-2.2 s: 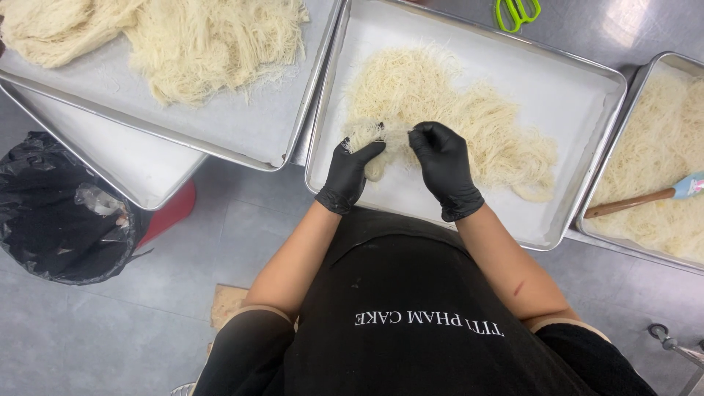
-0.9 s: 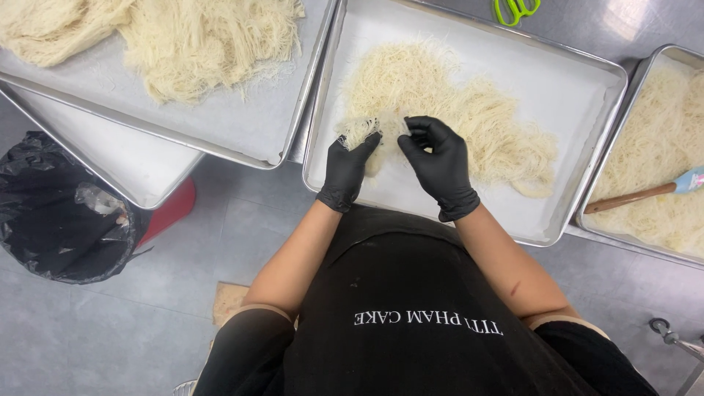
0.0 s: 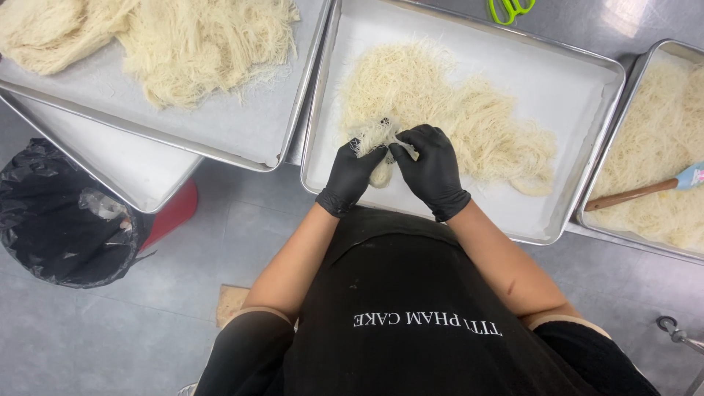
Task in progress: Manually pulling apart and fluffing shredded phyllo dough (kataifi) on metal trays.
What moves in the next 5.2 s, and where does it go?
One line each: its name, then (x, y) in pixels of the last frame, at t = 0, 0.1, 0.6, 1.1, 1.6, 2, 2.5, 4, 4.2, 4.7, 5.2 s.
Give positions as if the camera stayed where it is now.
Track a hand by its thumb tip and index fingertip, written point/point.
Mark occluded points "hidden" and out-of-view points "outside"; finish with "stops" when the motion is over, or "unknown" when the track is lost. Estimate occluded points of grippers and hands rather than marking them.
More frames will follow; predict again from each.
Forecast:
left hand: (381, 148)/(385, 140) (383, 150)/(385, 142) (383, 147)/(385, 141) (384, 147)/(389, 141) (385, 145)/(387, 140) (375, 140)/(383, 136) (370, 139)/(379, 135) (382, 139)/(378, 133) (377, 139)/(373, 132) (380, 140)/(381, 135) (366, 135)/(377, 130)
right hand: (393, 147)/(398, 136) (398, 142)/(405, 134) (394, 146)/(402, 133) (398, 141)/(407, 128) (397, 142)/(403, 129) (389, 145)/(400, 127) (402, 133)/(405, 125) (392, 143)/(396, 139) (407, 133)/(410, 132) (388, 150)/(388, 135) (377, 147)/(383, 109)

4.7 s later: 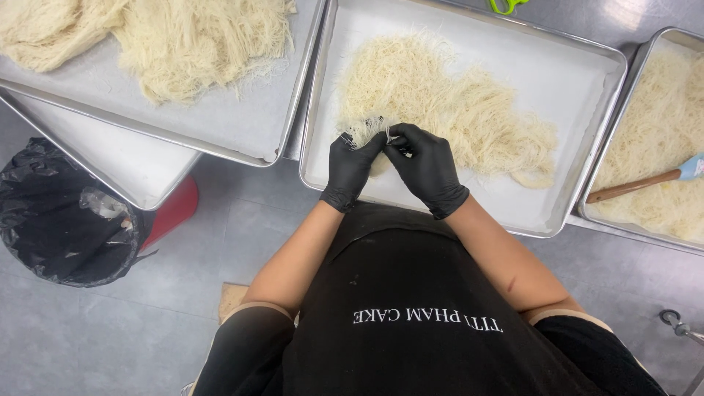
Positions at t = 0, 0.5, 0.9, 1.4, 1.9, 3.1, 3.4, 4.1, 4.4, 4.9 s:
small clump of shredded kataifi dough: (368, 132) (379, 141) (359, 153) (366, 142) (386, 140) (386, 132) (384, 134) (385, 135) (381, 130) (366, 130)
left hand: (381, 136)/(382, 131) (367, 131)/(378, 126) (351, 141)/(360, 124) (353, 142)/(367, 112) (394, 143)/(399, 136) (386, 147)/(388, 134) (382, 145)/(386, 137) (378, 144)/(383, 136) (391, 143)/(391, 134) (377, 134)/(372, 141)
right hand: (389, 146)/(389, 131) (378, 143)/(384, 104) (421, 91)/(413, 77) (379, 151)/(389, 116) (401, 132)/(398, 123) (412, 125)/(412, 108) (410, 117)/(413, 100) (404, 142)/(402, 126) (400, 140)/(399, 120) (422, 120)/(424, 104)

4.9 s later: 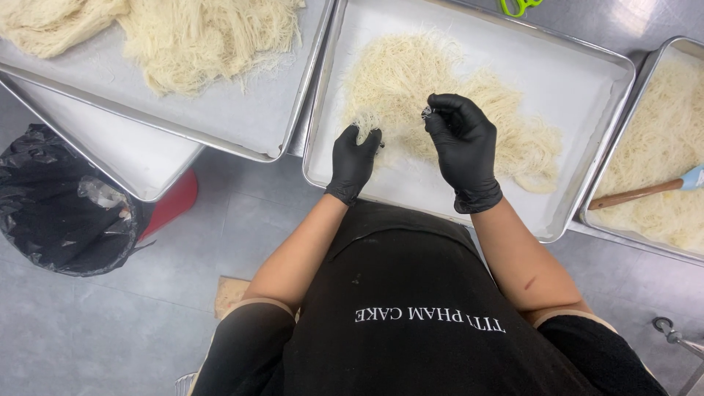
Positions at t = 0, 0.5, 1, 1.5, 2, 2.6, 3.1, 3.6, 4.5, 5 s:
small clump of shredded kataifi dough: (368, 128) (380, 130) (381, 126) (380, 137) (370, 127) (360, 122) (360, 124) (364, 119) (353, 112) (355, 118)
left hand: (379, 132)/(374, 139) (378, 128)/(373, 126) (382, 133)/(385, 132) (377, 130)/(383, 128) (368, 124)/(369, 116) (365, 122)/(364, 114) (376, 124)/(372, 113) (370, 119)/(371, 112) (357, 112)/(358, 106) (367, 119)/(367, 114)
right hand: (425, 119)/(428, 102) (402, 122)/(401, 99) (407, 113)/(407, 108) (428, 95)/(424, 96) (398, 124)/(395, 108) (410, 108)/(411, 95) (393, 117)/(395, 110) (409, 99)/(410, 93) (397, 100)/(401, 68) (396, 115)/(400, 113)

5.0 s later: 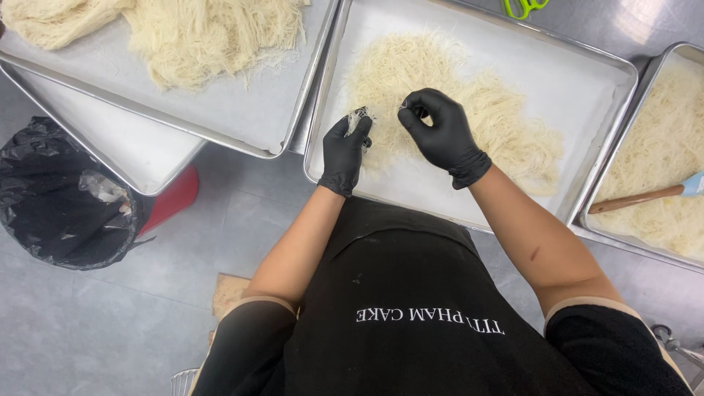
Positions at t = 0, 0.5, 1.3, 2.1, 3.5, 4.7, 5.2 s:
small clump of shredded kataifi dough: (359, 120) (369, 126) (379, 125) (366, 118) (360, 122) (372, 122) (349, 122)
left hand: (370, 121)/(370, 116) (349, 107)/(369, 97) (379, 123)/(382, 136) (380, 126)/(379, 109) (374, 126)/(374, 119) (382, 124)/(386, 122) (360, 118)/(364, 118)
right hand: (400, 116)/(404, 114) (371, 154)/(370, 145) (400, 127)/(404, 124) (398, 125)/(398, 124) (395, 130)/(400, 126) (391, 127)/(391, 122) (429, 104)/(430, 105)

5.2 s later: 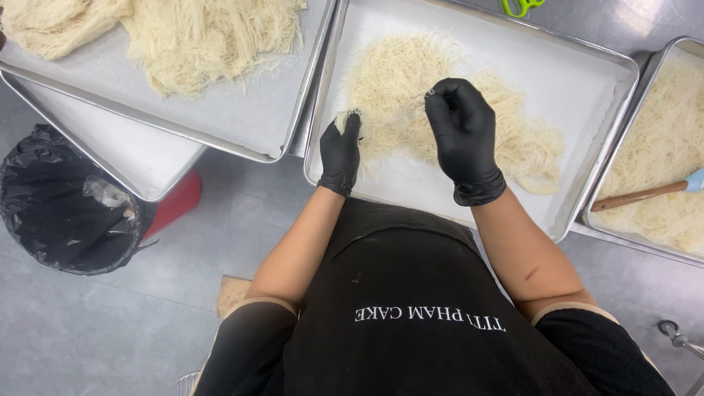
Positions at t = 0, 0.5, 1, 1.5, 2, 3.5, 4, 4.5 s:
small clump of shredded kataifi dough: (348, 121) (358, 131) (373, 126) (370, 125) (367, 125) (359, 123) (360, 125) (379, 116)
left hand: (358, 117)/(363, 117) (350, 116)/(361, 106) (370, 132)/(377, 125) (370, 146)/(376, 104) (365, 139)/(369, 114) (357, 118)/(362, 116) (353, 107)/(362, 108) (384, 115)/(386, 106)
right hand: (427, 103)/(428, 104) (447, 92)/(446, 87) (386, 133)/(390, 130) (385, 133)/(387, 129) (419, 116)/(421, 114) (376, 117)/(373, 102) (407, 109)/(407, 90) (410, 122)/(412, 109)

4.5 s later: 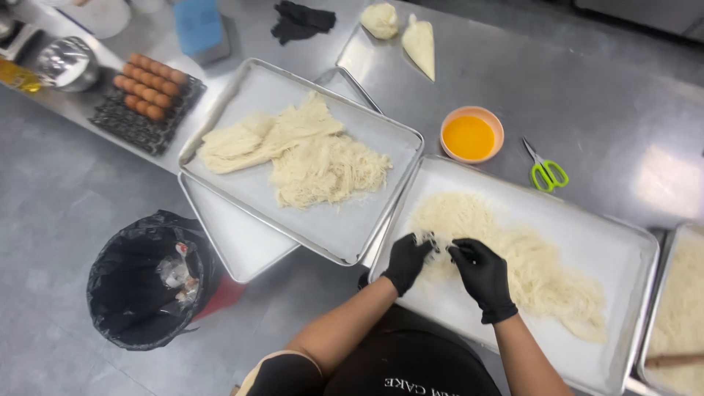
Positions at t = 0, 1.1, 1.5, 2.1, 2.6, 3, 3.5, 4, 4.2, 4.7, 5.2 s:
small clump of shredded kataifi dough: (428, 244) (413, 234) (421, 238) (428, 247) (417, 242) (423, 241) (425, 239) (422, 241) (425, 245) (479, 234) (479, 240)
left hand: (433, 244)/(434, 238) (417, 237)/(418, 229) (422, 239)/(425, 236) (434, 244)/(435, 247) (410, 238)/(413, 240) (418, 244)/(424, 238) (422, 247)/(427, 241) (424, 243)/(423, 237) (418, 242)/(417, 236) (423, 264)/(423, 234) (471, 263)/(465, 230)
right hand: (451, 251)/(455, 242) (455, 234)/(456, 231) (436, 240)/(439, 236) (439, 239)/(439, 243) (447, 232)/(451, 229) (440, 239)/(443, 238) (438, 243)/(442, 241) (428, 250)/(433, 242) (441, 239)/(445, 237) (494, 235)/(498, 236) (490, 240)/(488, 239)

